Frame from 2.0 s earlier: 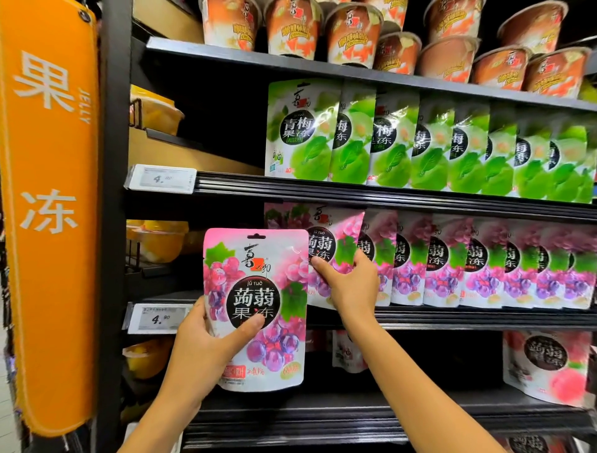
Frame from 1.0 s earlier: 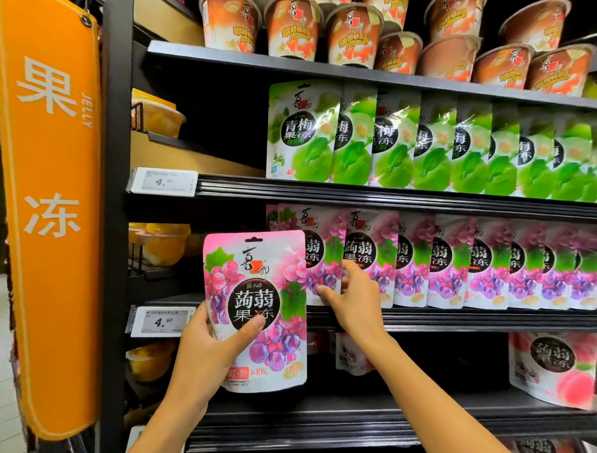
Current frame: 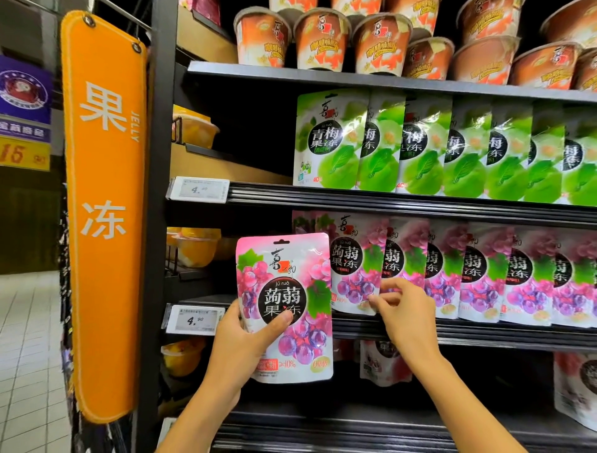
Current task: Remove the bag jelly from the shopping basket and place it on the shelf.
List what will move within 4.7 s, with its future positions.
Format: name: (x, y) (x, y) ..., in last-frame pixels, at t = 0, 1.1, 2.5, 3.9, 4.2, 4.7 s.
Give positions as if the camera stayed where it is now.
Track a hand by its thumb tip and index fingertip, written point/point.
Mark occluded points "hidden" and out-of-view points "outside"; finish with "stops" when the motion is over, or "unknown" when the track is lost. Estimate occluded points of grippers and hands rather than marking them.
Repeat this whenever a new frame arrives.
pink grape jelly pouch: (285, 306) (288, 301) (312, 257) hidden hidden hidden
left hand: (291, 319)/(272, 300) (293, 311)/(276, 295) (318, 334)/(317, 296) outside outside outside
right hand: (369, 296)/(376, 287) (321, 305)/(319, 298) (331, 290)/(336, 289) outside outside outside

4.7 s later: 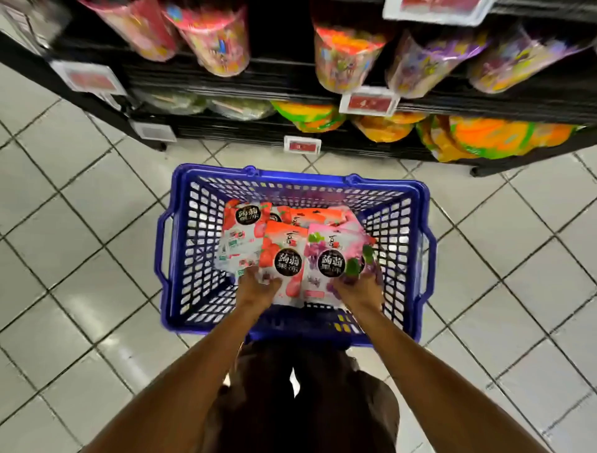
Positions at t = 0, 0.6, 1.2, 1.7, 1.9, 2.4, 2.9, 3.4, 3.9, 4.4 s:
red strawberry jelly pouch: (285, 262) (270, 241) hidden hidden hidden hidden hidden hidden hidden hidden
pink grape jelly pouch: (333, 264) (364, 253) hidden hidden hidden hidden hidden hidden hidden hidden
left hand: (278, 284)/(269, 282) (282, 263)/(265, 266) unknown
right hand: (333, 278)/(345, 285) (349, 281)/(354, 280) unknown

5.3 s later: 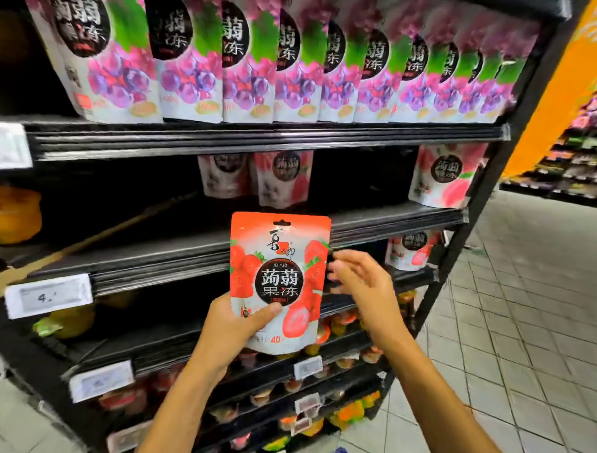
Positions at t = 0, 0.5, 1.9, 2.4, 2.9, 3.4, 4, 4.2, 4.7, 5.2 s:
red strawberry jelly pouch: (279, 282) (393, 293) (386, 254) (391, 255) (396, 252) stops
pink peach jelly pouch: hidden hidden hidden hidden outside outside outside outside outside (310, 400)
pink grape jelly pouch: hidden hidden hidden hidden outside outside outside outside outside (365, 395)
left hand: (279, 309)/(274, 295) (397, 303)/(387, 295) (403, 297)/(393, 272) (408, 298)/(397, 273) (391, 322)/(389, 316) outside outside outside outside (329, 437)/(320, 429)
right hand: (333, 266)/(333, 257) (413, 303)/(410, 292) (410, 271)/(409, 266) (412, 272)/(413, 269) (399, 310)/(399, 308) outside outside outside outside (380, 426)/(367, 389)

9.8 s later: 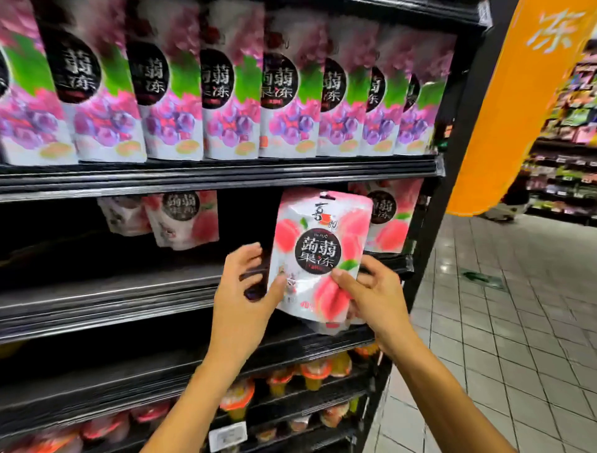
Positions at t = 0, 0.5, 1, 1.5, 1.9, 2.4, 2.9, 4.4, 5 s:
pink peach jelly pouch: (318, 254) (335, 223) (337, 220) (341, 221) (351, 223) (351, 223) hidden hidden hidden
left hand: (286, 277)/(265, 248) (357, 275)/(353, 240) (368, 277)/(356, 241) (374, 277)/(361, 241) (342, 259)/(340, 232) outside outside outside outside
right hand: (333, 270)/(334, 262) (362, 227)/(365, 231) (378, 243)/(377, 224) (380, 242)/(381, 231) (377, 225)/(385, 214) (35, 126)/(19, 116) outside outside outside

